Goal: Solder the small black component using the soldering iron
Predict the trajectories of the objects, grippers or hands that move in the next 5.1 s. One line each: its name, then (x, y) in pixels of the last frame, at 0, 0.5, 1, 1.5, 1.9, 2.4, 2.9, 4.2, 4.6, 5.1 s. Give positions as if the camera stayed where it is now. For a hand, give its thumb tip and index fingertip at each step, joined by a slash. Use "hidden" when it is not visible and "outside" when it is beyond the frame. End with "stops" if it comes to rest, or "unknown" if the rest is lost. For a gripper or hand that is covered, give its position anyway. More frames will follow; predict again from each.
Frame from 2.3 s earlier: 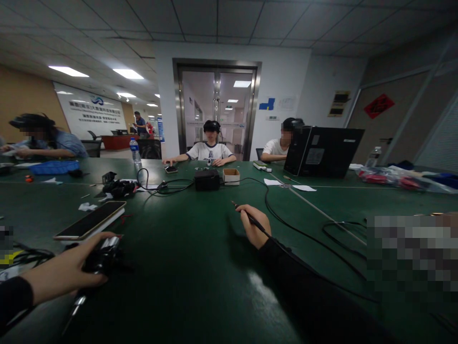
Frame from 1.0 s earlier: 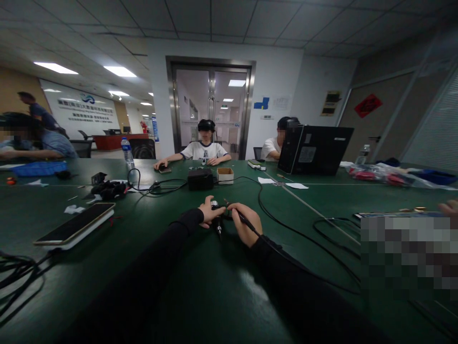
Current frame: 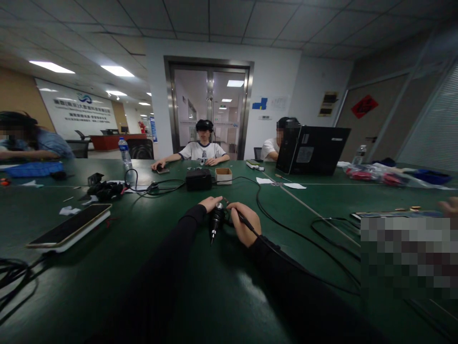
left hand: (222, 197)/(220, 207) (220, 202)/(217, 208) (216, 202)/(216, 201) (216, 201)/(215, 197) stops

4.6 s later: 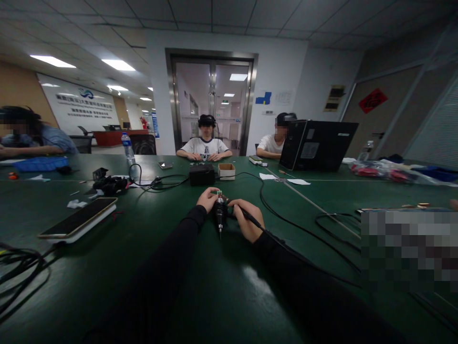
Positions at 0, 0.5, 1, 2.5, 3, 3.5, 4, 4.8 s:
black cylindrical component with metal tip: (220, 211) (220, 212) (220, 213) (144, 237) (124, 246) (101, 256) (196, 220) (219, 208)
left hand: (219, 196)/(219, 191) (219, 196)/(219, 191) (218, 196)/(219, 192) (151, 239)/(155, 217) unknown

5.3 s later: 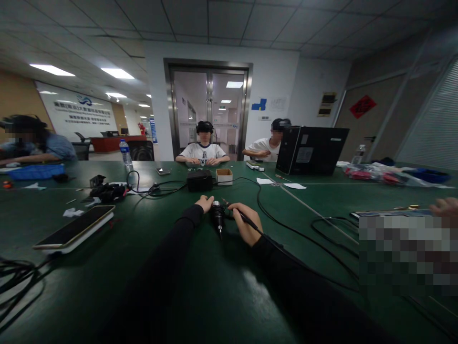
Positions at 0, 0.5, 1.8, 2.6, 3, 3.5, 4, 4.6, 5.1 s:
left hand: (214, 197)/(207, 199) (214, 198)/(216, 201) (214, 201)/(217, 195) stops

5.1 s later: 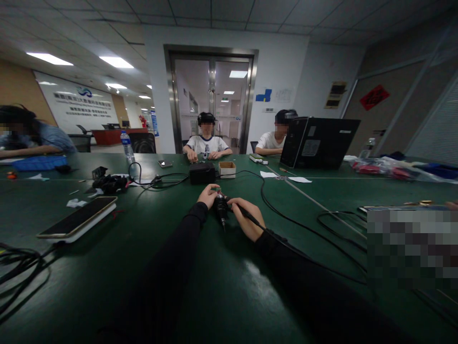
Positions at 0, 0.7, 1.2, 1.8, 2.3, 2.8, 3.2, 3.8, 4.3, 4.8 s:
black cylindrical component with metal tip: (221, 207) (221, 207) (221, 208) (221, 210) (222, 208) (205, 215) (137, 242) (79, 265) (172, 232) (217, 209)
left hand: (217, 194)/(219, 188) (219, 194)/(219, 188) (218, 195)/(219, 189) (218, 193)/(217, 196) (229, 211)/(217, 193) (211, 221)/(206, 202) (144, 246)/(145, 220) (86, 273)/(95, 240) (181, 241)/(178, 215) (226, 215)/(216, 197)
right hand: (234, 205)/(227, 205) (236, 204)/(228, 204) (238, 202)/(231, 203) stops

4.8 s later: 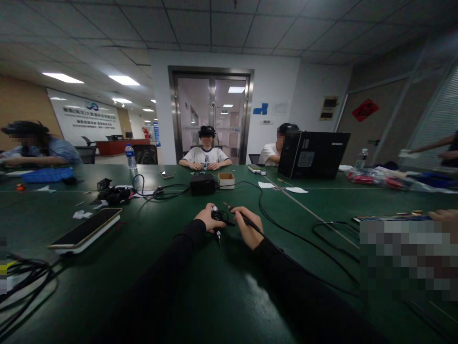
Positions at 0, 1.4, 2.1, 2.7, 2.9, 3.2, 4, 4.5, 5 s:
left hand: (225, 225)/(215, 208) (226, 226)/(217, 208) (216, 202)/(216, 212) (213, 206)/(215, 201) stops
right hand: (238, 213)/(232, 213) (237, 213)/(231, 214) (237, 213)/(231, 214) (233, 215)/(227, 216) stops

